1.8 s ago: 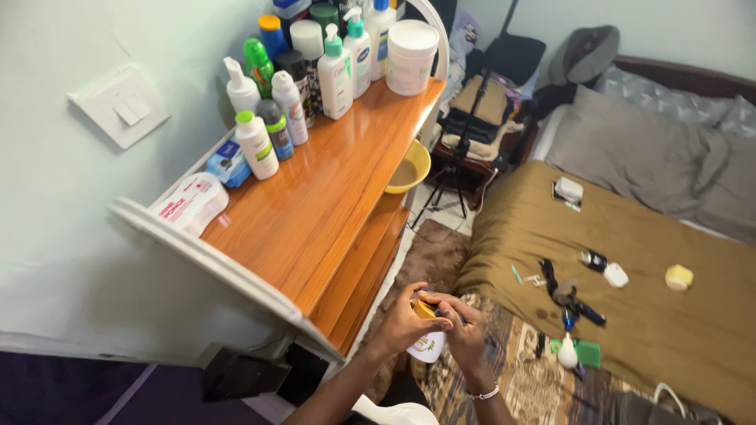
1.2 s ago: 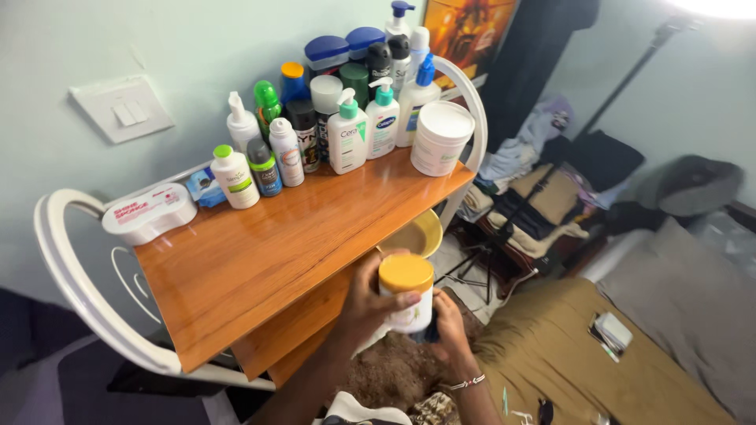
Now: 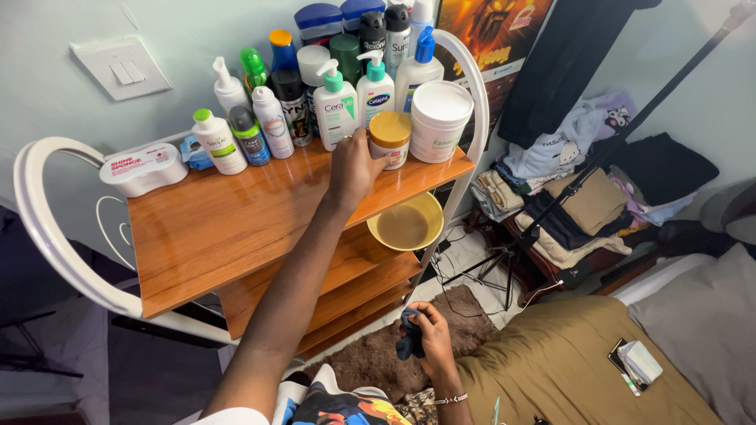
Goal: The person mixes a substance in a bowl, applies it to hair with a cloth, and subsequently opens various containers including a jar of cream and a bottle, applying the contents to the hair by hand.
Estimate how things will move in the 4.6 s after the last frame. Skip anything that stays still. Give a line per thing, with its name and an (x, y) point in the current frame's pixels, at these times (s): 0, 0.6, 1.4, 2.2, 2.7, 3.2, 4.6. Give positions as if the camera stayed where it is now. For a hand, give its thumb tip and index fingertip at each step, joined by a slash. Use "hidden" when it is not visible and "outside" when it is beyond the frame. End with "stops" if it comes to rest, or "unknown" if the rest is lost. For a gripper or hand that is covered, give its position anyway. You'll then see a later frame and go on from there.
white cream jar with orange lid: (390, 139) (389, 134) (372, 129) stops
dark blue cloth: (410, 334) (410, 334) (404, 338) outside outside outside outside
left hand: (394, 160)/(369, 141) (391, 153)/(370, 136) (412, 174)/(387, 141) (479, 388)/(506, 352) outside outside outside
right hand: (412, 315)/(409, 308) (413, 315)/(409, 310) (410, 320)/(406, 314) outside outside outside outside

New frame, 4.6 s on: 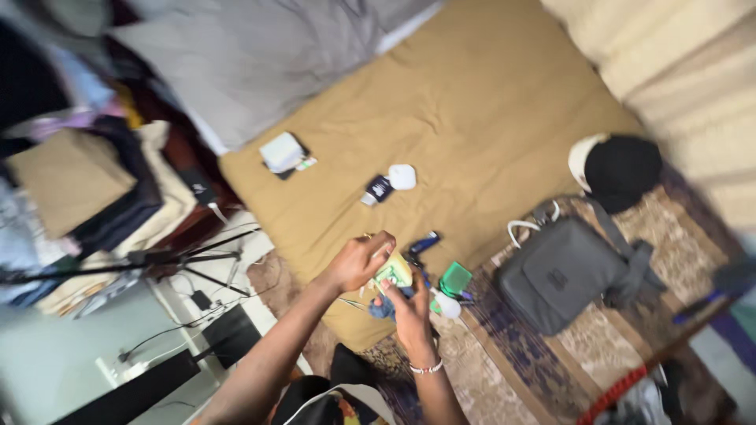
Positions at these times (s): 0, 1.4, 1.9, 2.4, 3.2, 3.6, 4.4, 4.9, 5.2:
dark blue cloth: (383, 306) outside outside outside outside outside outside outside outside
pale yellow petroleum jelly jar: (393, 273) outside outside outside outside outside outside outside outside
left hand: (391, 251)/(395, 243) outside outside outside outside outside outside outside outside
right hand: (386, 282)/(389, 269) outside outside outside outside outside outside outside outside

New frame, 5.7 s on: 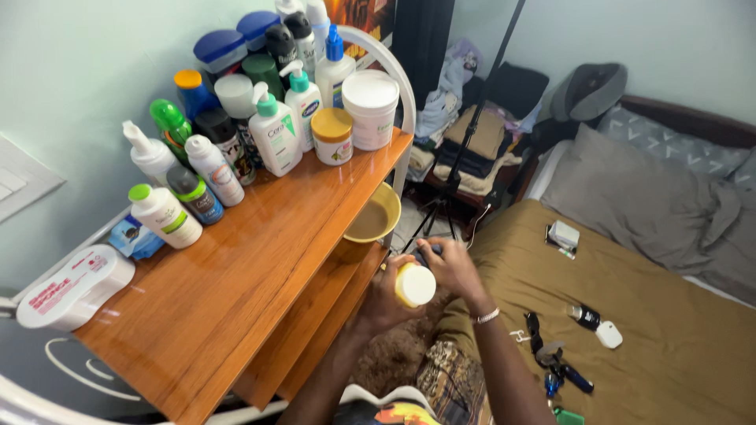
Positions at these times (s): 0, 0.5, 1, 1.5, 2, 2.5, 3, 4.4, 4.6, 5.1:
dark blue cloth: (426, 254) (390, 289) (393, 289) (440, 252) (416, 268) (461, 276) (398, 271) (398, 263) (414, 250) (395, 249)
pale yellow petroleum jelly jar: (411, 287) (392, 266) (395, 265) (421, 289) (409, 295) (404, 282) hidden hidden (406, 277) (386, 268)
small white jar lid: (417, 284) (388, 247) (399, 257) (420, 263) (402, 271) (405, 272) hidden hidden (400, 261) (385, 258)
left hand: (426, 303)/(407, 256) (361, 246)/(396, 247) (383, 255)/(402, 265) (411, 271)/(424, 273) (388, 252)/(416, 255) (422, 286)/(416, 263) (428, 289)/(414, 261) (371, 247)/(403, 249) (403, 256)/(401, 251) (380, 269)/(380, 235)
right hand: (424, 238)/(419, 245) (396, 292)/(395, 270) (392, 290)/(403, 255) (444, 241)/(423, 242) (423, 263)/(415, 247) (462, 265)/(461, 242) (405, 275)/(405, 251) (400, 271)/(407, 236) (421, 246)/(399, 248) (395, 246)/(380, 232)

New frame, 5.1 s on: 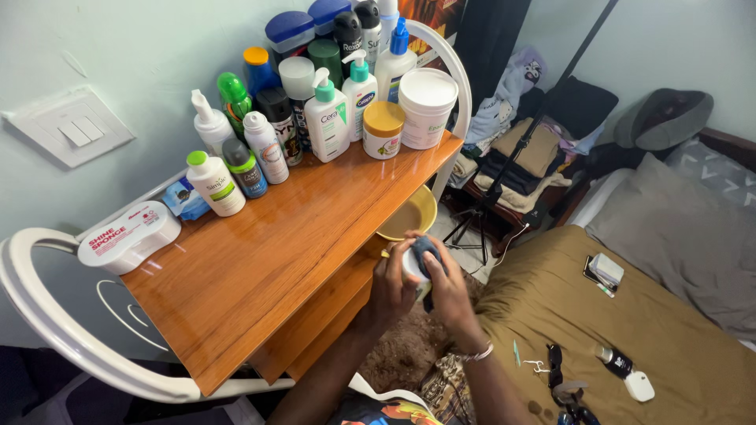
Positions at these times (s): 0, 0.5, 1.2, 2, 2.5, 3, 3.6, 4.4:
dark blue cloth: (425, 256) (447, 261) (429, 322) (453, 326) (433, 339) (451, 262) (427, 226) (441, 237)
pale yellow petroleum jelly jar: (413, 273) (423, 282) (416, 325) (428, 347) (414, 302) (424, 242) (359, 154) (358, 145)
small white jar lid: (413, 263) (436, 279) hidden hidden (434, 305) (438, 228) (355, 141) (356, 132)
left hand: (408, 273)/(412, 239) (436, 285)/(412, 243) (406, 294)/(420, 295) (420, 329)/(424, 318) (390, 268)/(409, 278) (438, 256)/(400, 209) (370, 164)/(343, 146) (361, 163)/(341, 160)
right hand: (426, 253)/(413, 236) (446, 259)/(437, 256) (425, 322)/(436, 302) (457, 330)/(460, 309) (452, 302)/(439, 287) (435, 253)/(439, 236) (413, 222)/(411, 209) (426, 233)/(426, 225)

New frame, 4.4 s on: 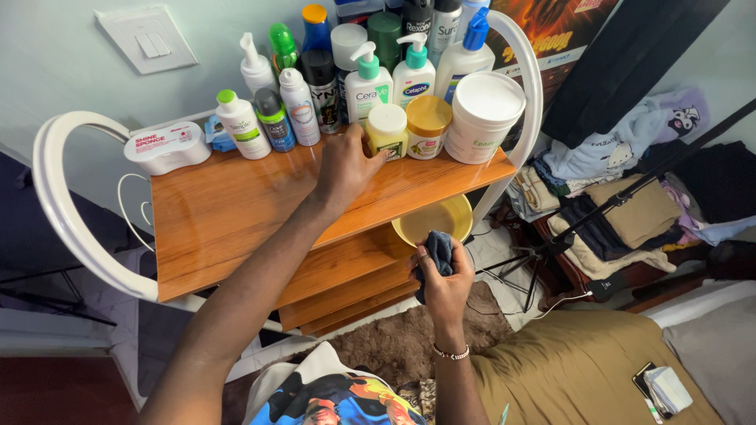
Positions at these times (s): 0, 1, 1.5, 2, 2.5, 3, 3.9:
dark blue cloth: (435, 260) (424, 269) (430, 330) (393, 392) outside outside outside
left hand: (388, 153)/(369, 142) (394, 152)/(372, 137) (425, 338)/(423, 301) (403, 386)/(412, 384) outside outside outside
right hand: (421, 249)/(425, 241) (410, 259)/(416, 249) (461, 319)/(448, 299) (422, 408)/(414, 384) outside outside outside

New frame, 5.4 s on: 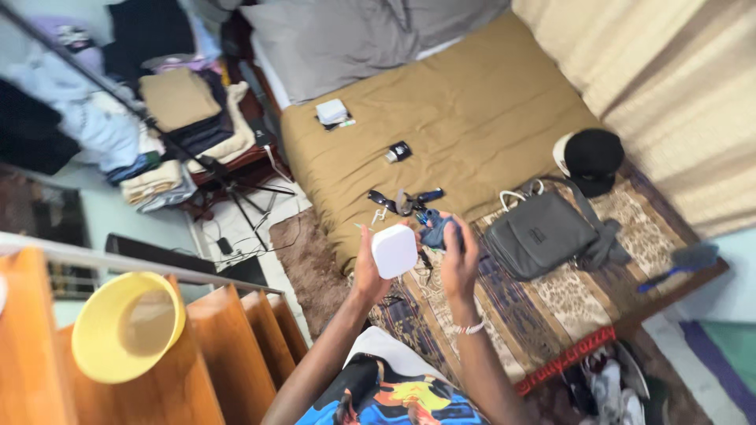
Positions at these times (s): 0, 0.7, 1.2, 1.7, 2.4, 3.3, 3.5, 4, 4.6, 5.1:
dark blue cloth: (436, 231) (383, 296) (357, 315) (372, 289) (365, 253) (358, 291) (356, 291) (327, 259) (275, 334) (328, 253)
white square perfume bottle: (395, 251) (354, 322) (325, 340) (331, 307) (326, 322) (313, 307) (300, 303) (305, 315) (281, 289) (313, 300)
left hand: (363, 227)/(408, 222) (328, 319)/(352, 284) (289, 348)/(320, 301) (353, 316)/(328, 275) (345, 323)/(310, 298) (286, 314)/(308, 266) (262, 315)/(286, 266) (270, 331)/(291, 275) (259, 305)/(290, 277) (281, 298)/(305, 278)
right hand: (451, 226)/(443, 216) (393, 288)/(378, 270) (350, 316)/(344, 282) (362, 288)/(357, 257) (348, 242)/(346, 237) (342, 298)/(335, 272) (341, 301)/(338, 264) (313, 243)/(311, 235) (274, 341)/(267, 286) (312, 240)/(310, 255)

